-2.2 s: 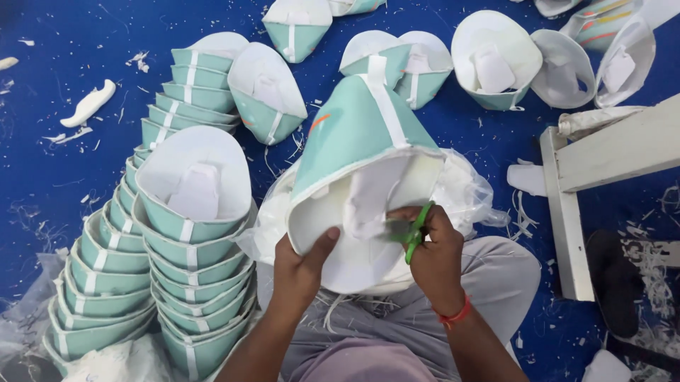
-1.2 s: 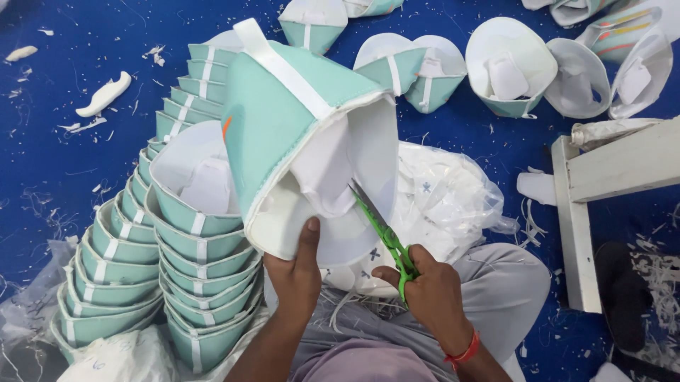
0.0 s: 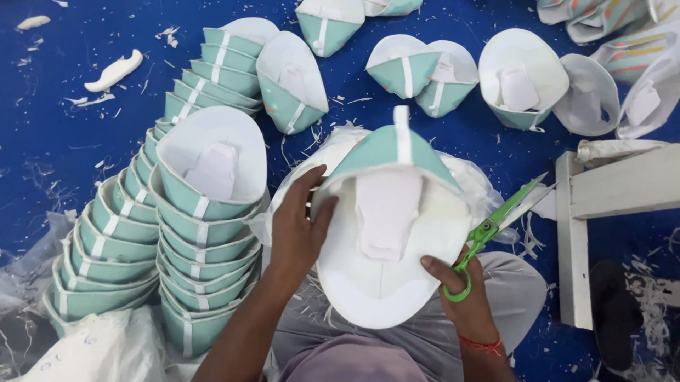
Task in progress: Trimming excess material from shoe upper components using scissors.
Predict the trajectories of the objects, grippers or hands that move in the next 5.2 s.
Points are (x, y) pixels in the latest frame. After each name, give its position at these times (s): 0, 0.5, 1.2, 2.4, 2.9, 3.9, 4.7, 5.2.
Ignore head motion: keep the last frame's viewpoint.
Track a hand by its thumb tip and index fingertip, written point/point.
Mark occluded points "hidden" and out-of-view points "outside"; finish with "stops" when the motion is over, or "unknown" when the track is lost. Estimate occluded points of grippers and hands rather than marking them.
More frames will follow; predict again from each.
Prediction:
green-handled scissors: (487, 228) (492, 225) (395, 231) (393, 251) (389, 247) (394, 244) (403, 239) (393, 245)
mint and white shoe upper: (391, 223) (385, 245) (329, 274) (345, 261) (317, 262) (305, 273) (297, 262) (335, 274)
left hand: (335, 202)/(318, 166) (322, 194)/(327, 188) (306, 188)/(320, 176) (277, 231)/(291, 218) (285, 239)/(297, 224) (304, 254)/(311, 234) (342, 238)/(344, 212) (343, 231)/(345, 203)
right hand: (426, 261)/(427, 236) (444, 246)/(438, 229) (388, 276)/(369, 272) (393, 277)/(401, 279) (388, 282)/(400, 283) (395, 280)/(401, 282) (382, 284)/(423, 270) (383, 286)/(414, 284)

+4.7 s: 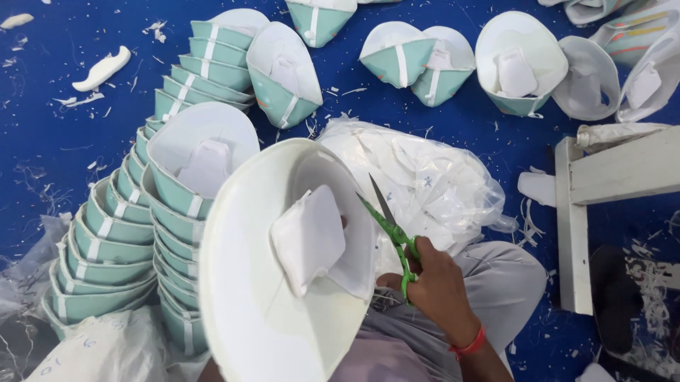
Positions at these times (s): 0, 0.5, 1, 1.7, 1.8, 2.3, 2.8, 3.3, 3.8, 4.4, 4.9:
green-handled scissors: (396, 235) (386, 240) (386, 240) (387, 235) (388, 235) (386, 233) (389, 232) (477, 206) (542, 228) (519, 213) (427, 201)
mint and white shoe upper: (289, 260) (328, 272) (347, 263) (330, 264) (318, 262) (281, 245) (266, 192) (385, 242) (428, 200) (192, 147) (216, 147)
left hand: (335, 234)/(336, 207) (335, 228)/(336, 199) (334, 214)/(340, 208) (341, 228)/(349, 222) (342, 227)/(350, 223) (344, 225)/(348, 228) (342, 229)/(344, 239) (355, 221)/(353, 214) (389, 288)/(393, 265) (230, 193)/(190, 195) (255, 146)/(245, 130)
right hand: (376, 280)/(417, 264) (377, 282)/(409, 279) (379, 282)/(408, 273) (381, 278)/(400, 274) (381, 277)/(399, 277) (375, 273)/(398, 275) (381, 272)/(390, 269) (427, 244)/(423, 219) (472, 245)/(465, 230) (473, 223)/(463, 218) (406, 222)/(402, 232)

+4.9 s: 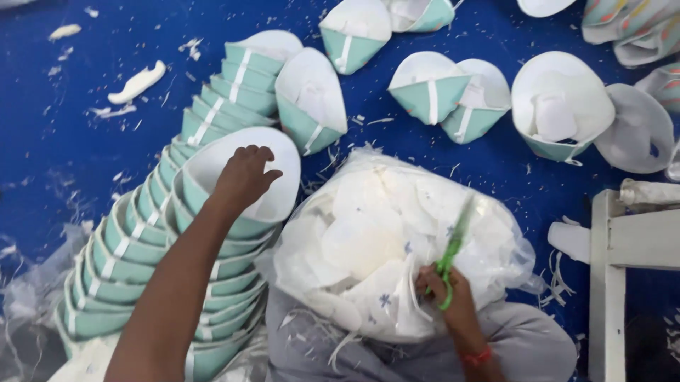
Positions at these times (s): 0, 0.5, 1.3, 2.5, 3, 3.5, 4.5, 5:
green-handled scissors: (453, 248) (437, 244) (561, 251) (516, 210) (400, 240) (406, 225) (403, 228) (393, 232)
mint and white shoe upper: (239, 180) (212, 178) stops
mint and white shoe upper: (311, 101) (310, 103) (314, 136) (423, 208) (320, 155) (331, 155) (332, 150) (324, 148)
left hand: (278, 177)/(270, 160) (304, 135)/(302, 124) (265, 158)/(277, 141) (385, 239)/(380, 213) (323, 224)/(308, 192) (346, 233)/(341, 213) (333, 226)/(331, 210) (319, 217)/(317, 200)
right hand: (427, 269)/(422, 278) (422, 263)/(422, 279) (475, 228)/(469, 227) (455, 234)/(451, 209) (389, 273)/(424, 259) (392, 258)/(426, 256) (389, 257)/(425, 261) (380, 265)/(417, 259)

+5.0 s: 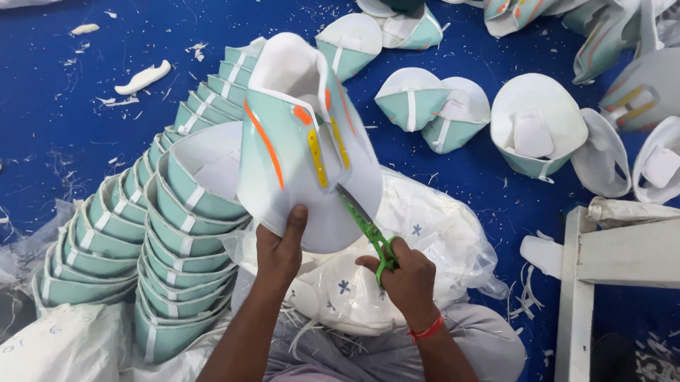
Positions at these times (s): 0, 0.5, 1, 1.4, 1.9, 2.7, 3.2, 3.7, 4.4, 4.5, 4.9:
green-handled scissors: (372, 232) (369, 236) (372, 237) (379, 227) (374, 228) (385, 224) (390, 227) (383, 228) (380, 229) stops
mint and white shoe upper: (309, 146) (318, 156) (311, 162) (308, 171) (311, 179) (316, 206) (315, 212) (298, 212) (302, 216) (302, 216) (306, 223)
left hand: (302, 209)/(304, 196) (312, 216)/(316, 209) (294, 222)/(291, 197) (290, 230)/(289, 206) (304, 238)/(307, 221) (287, 244)/(289, 223) (278, 246)/(281, 215) (260, 246)/(264, 217) (267, 247)/(273, 221) (267, 246)/(273, 220) (271, 251)/(279, 227)
right hand: (357, 262)/(392, 260) (353, 271)/(388, 264) (361, 262)/(394, 261) (361, 262)/(396, 257) (363, 256)/(395, 262) (378, 246)/(403, 244) (384, 245)/(406, 247) (371, 253)/(405, 252) stops

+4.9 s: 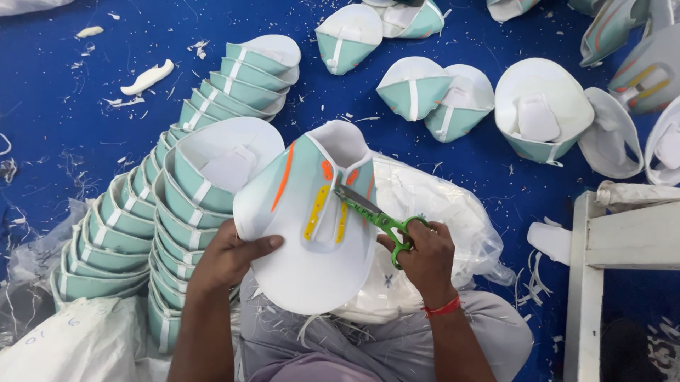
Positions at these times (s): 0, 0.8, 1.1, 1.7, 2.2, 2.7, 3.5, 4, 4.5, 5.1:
green-handled scissors: (382, 221) (511, 221) (441, 264) (386, 253) (393, 258) (436, 264) (412, 254) (351, 302) (360, 298) (347, 279)
mint and white shoe upper: (311, 215) (384, 202) (346, 198) (250, 160) (257, 178) (291, 194) (294, 191) (267, 175) (266, 174) (261, 176)
left hand: (277, 244)/(285, 220) (317, 214)/(295, 178) (338, 219)/(330, 188) (270, 198)/(257, 174) (270, 207)/(258, 184) (284, 254)/(289, 224) (284, 254)/(287, 233) (246, 228)/(247, 215) (255, 236)/(259, 216) (269, 245)/(267, 224)
right hand: (375, 242)/(406, 243) (412, 235)/(423, 200) (362, 264)/(372, 246) (353, 294)/(397, 271) (372, 278)/(402, 284) (351, 283)/(377, 277) (367, 290)/(380, 284) (353, 374)/(364, 350) (348, 357)/(372, 349) (318, 338)/(350, 322)

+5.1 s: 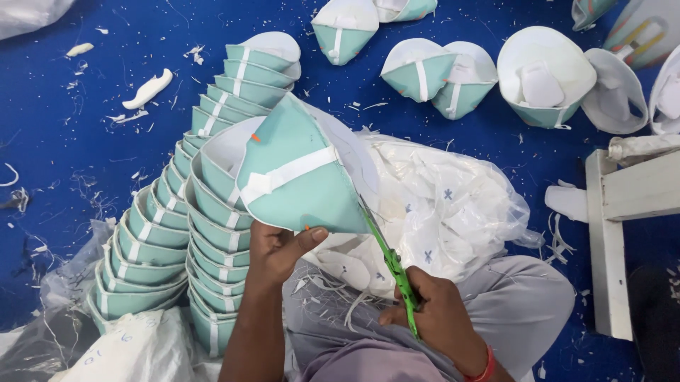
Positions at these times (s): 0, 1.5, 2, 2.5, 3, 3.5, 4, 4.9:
green-handled scissors: (393, 261) (402, 253) (405, 246) (411, 241) stops
mint and white shoe upper: (306, 170) (326, 180) (337, 185) (341, 186) (345, 192) (356, 193) (354, 205) (358, 183)
left hand: (323, 236)/(317, 216) (342, 253)/(335, 235) (355, 265)/(349, 235) (358, 264)/(353, 236) (346, 254)/(343, 232) (353, 260)/(355, 238) (337, 243)/(345, 218) (354, 265)/(360, 249)
right hand: (377, 320)/(403, 301) (383, 294)/(414, 291) (383, 291)/(426, 284) (391, 284)/(431, 286) (386, 287)/(429, 277) (389, 283)/(431, 271) (399, 272)/(437, 280) (403, 295)/(411, 291)

